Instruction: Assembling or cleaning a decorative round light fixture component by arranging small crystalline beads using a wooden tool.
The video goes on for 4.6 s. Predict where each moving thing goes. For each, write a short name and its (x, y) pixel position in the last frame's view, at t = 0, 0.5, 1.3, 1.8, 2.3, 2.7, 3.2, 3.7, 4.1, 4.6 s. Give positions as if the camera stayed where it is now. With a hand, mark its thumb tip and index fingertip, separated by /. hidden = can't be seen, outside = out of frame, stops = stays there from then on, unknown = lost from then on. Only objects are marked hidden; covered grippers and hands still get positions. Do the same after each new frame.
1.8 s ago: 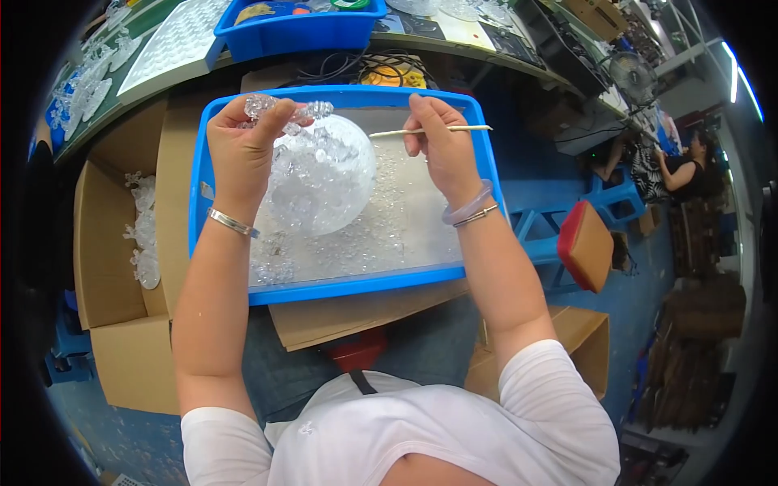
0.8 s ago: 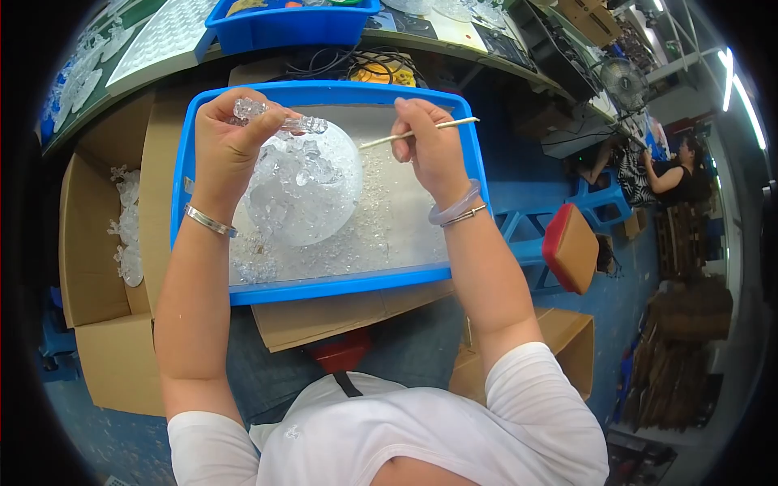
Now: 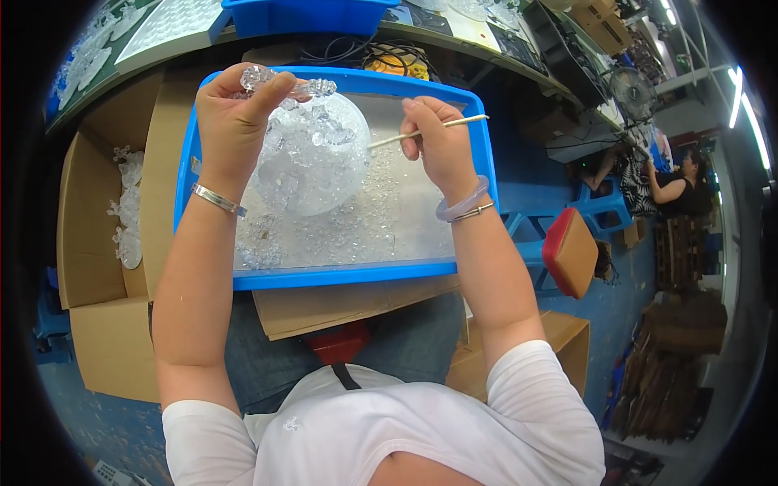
clear plastic ornament with round base: (310, 148) (309, 147) (302, 128) (303, 130) (299, 130) (299, 132) (301, 136) (300, 133) (299, 132) (296, 127)
thin wooden stick tool: (428, 129) (428, 126) (425, 132) (417, 138) (415, 138) (423, 132) (425, 131) (418, 136) (412, 140) (391, 155)
left hand: (292, 79)/(288, 81) (291, 73)/(288, 80) (261, 57)/(263, 62) (271, 62)/(272, 64) (271, 58)/(271, 61) (283, 59)/(277, 68) (292, 61)/(284, 72) (286, 56)/(282, 66) (283, 56)/(280, 64) (266, 49)/(265, 61)
right hand: (410, 103)/(414, 129) (414, 98)/(414, 124) (414, 101)/(409, 130) (398, 113)/(399, 142) (398, 111)/(400, 141) (409, 103)/(407, 133) (408, 103)/(408, 133) unknown

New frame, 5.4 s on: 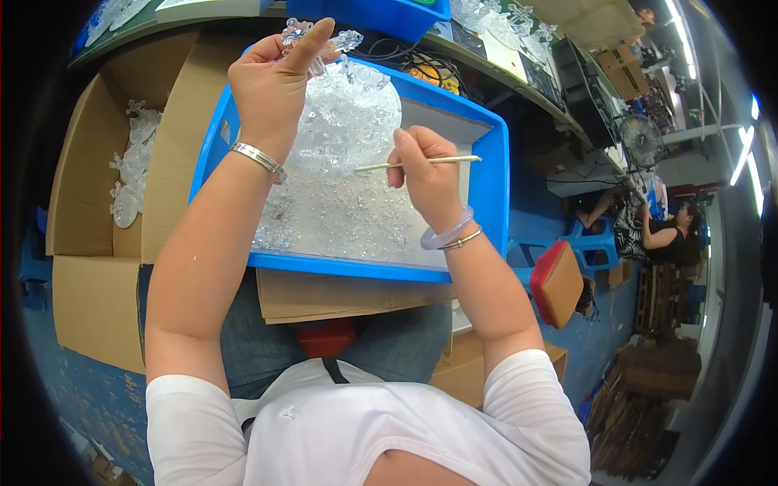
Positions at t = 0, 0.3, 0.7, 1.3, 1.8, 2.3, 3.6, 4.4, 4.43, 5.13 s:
clear plastic ornament with round base: (342, 112) (344, 94) (346, 88) (393, 99) (404, 101) (407, 103) (391, 97) stops
thin wooden stick tool: (418, 162) (482, 138) (429, 140) (482, 135) (496, 145) (504, 149) (500, 135) (499, 132) (499, 133) (500, 141)
left hand: (329, 27)/(320, 41) (299, 15)/(302, 31) (287, 13)/(305, 24) (350, 29)/(366, 14) (348, 37)/(378, 30) (303, 32)/(361, 35) (329, 31)/(372, 48) (336, 35)/(380, 53) stops
right hand: (402, 134)/(401, 165) (481, 115)/(453, 127) (416, 116)/(388, 117) (465, 107)/(447, 95) (478, 114)/(461, 104) (498, 112)/(468, 103) (524, 111)/(475, 121) (522, 111)/(475, 113) (521, 112)/(475, 114) (517, 114)/(474, 126)

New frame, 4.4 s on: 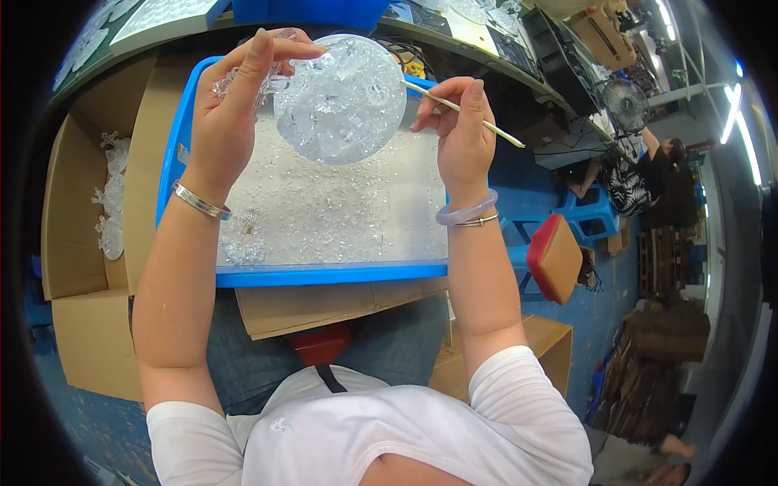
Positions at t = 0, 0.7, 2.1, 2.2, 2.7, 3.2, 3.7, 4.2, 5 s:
clear plastic ornament with round base: (331, 98) (329, 92) (316, 79) (316, 78) (316, 76) (314, 77) (317, 76) (312, 83) (316, 89)
thin wooden stick tool: (464, 112) (467, 120) (455, 118) (450, 121) stops
left hand: (256, 41)/(313, 47) (254, 43)/(309, 45) (223, 33)/(286, 28) unknown
right hand: (485, 85)/(435, 94) (481, 88)/(436, 108) (469, 88)/(426, 108) (456, 89)/(418, 112) (455, 91)/(415, 115) (459, 93)/(419, 117) (446, 93)/(410, 119) (449, 94)/(413, 120) (459, 93)/(420, 118)

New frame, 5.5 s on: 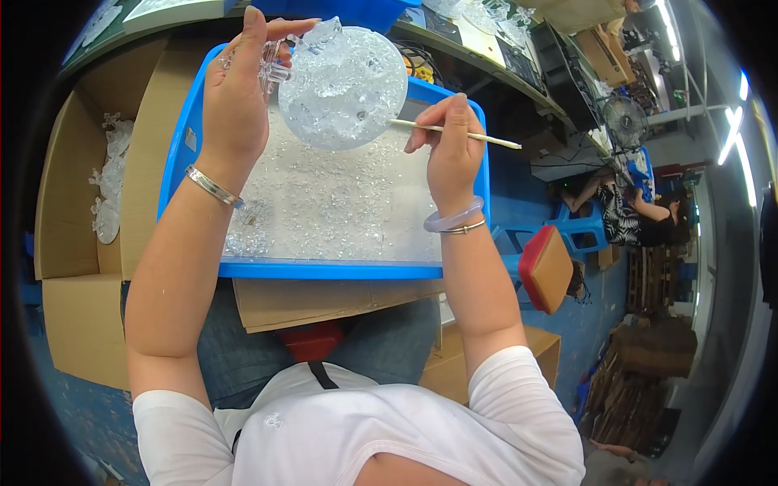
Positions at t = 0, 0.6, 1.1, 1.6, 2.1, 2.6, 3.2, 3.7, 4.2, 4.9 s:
thin wooden stick tool: (456, 132) (443, 135) (463, 131) (458, 131) (452, 133) (444, 131) (447, 131) (447, 136) (453, 133) (426, 140)
right hand: (463, 101)/(424, 123) (454, 103)/(417, 131) (466, 101)/(427, 126) (458, 99)/(422, 126) (460, 101)/(421, 127) (442, 101)/(409, 131) (451, 99)/(416, 127) (452, 102)/(417, 131) (453, 99)/(418, 130) (415, 106)/(390, 138)

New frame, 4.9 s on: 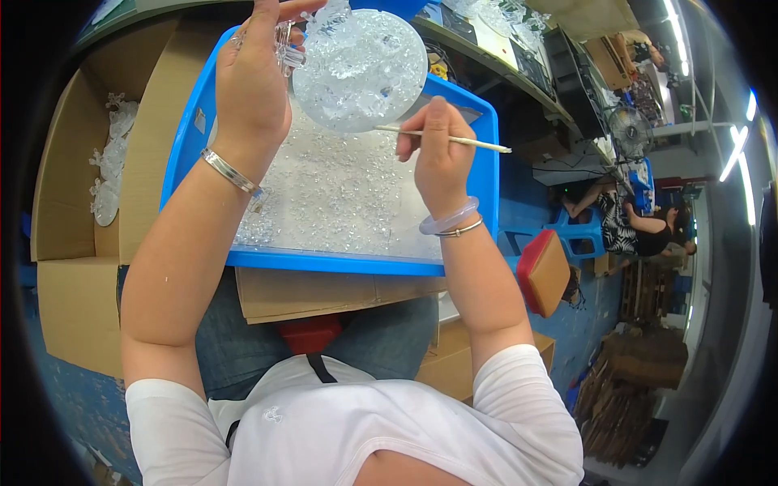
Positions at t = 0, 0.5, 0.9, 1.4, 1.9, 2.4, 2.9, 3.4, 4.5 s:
clear plastic ornament with round base: (350, 67) (348, 70) (350, 69) (352, 70) (346, 66) (356, 62) (384, 93) (365, 110) (362, 121)
thin wooden stick tool: (444, 137) (427, 140) (428, 141) (398, 149) (487, 124) (431, 128) (471, 122) (483, 120) (475, 119)
left hand: outside outside/(315, 0) outside/(311, 0) outside/(314, 1) (245, 1)/outside (255, 1)/outside (386, 93)/(372, 65) (371, 81)/(333, 93) (373, 93)/(328, 98)
right hand: (436, 102)/(406, 133) (422, 105)/(398, 134) (419, 104)/(396, 135) (377, 118)/(369, 141) (491, 94)/(453, 98) (412, 95)/(387, 93) (459, 87)/(433, 78) (491, 89)/(458, 109) (474, 87)/(444, 112)

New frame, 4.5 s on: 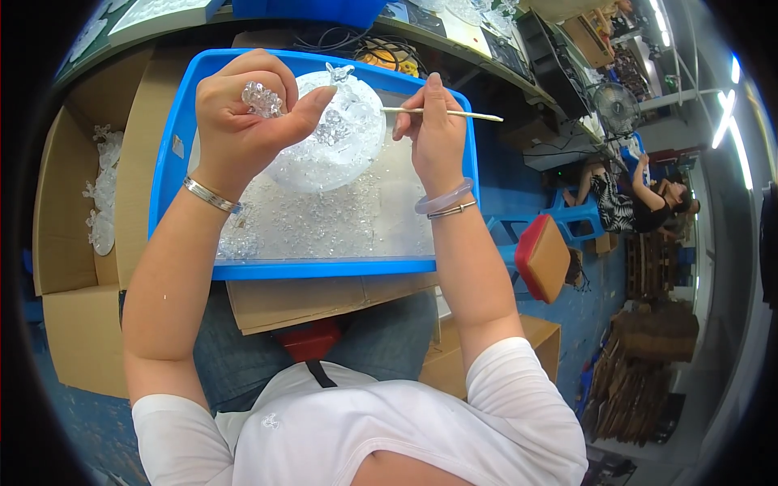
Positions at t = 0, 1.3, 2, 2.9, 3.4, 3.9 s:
clear plastic ornament with round base: (321, 129) (318, 110) (315, 106) (303, 99) (301, 97) (296, 93)
thin wooden stick tool: (442, 112) (446, 115) (440, 120) (395, 142) (412, 134) (394, 137)
left hand: (328, 100)/(286, 112) (316, 90)/(273, 107) (312, 84)/(267, 104) (311, 66)/(273, 88) (313, 60)/(280, 79) (307, 50)/(277, 72)
right hand: (438, 79)/(411, 109) (452, 81)/(420, 109) (440, 84)/(411, 117) (372, 108)/(357, 145) (399, 98)/(373, 130) (371, 105)/(354, 137)

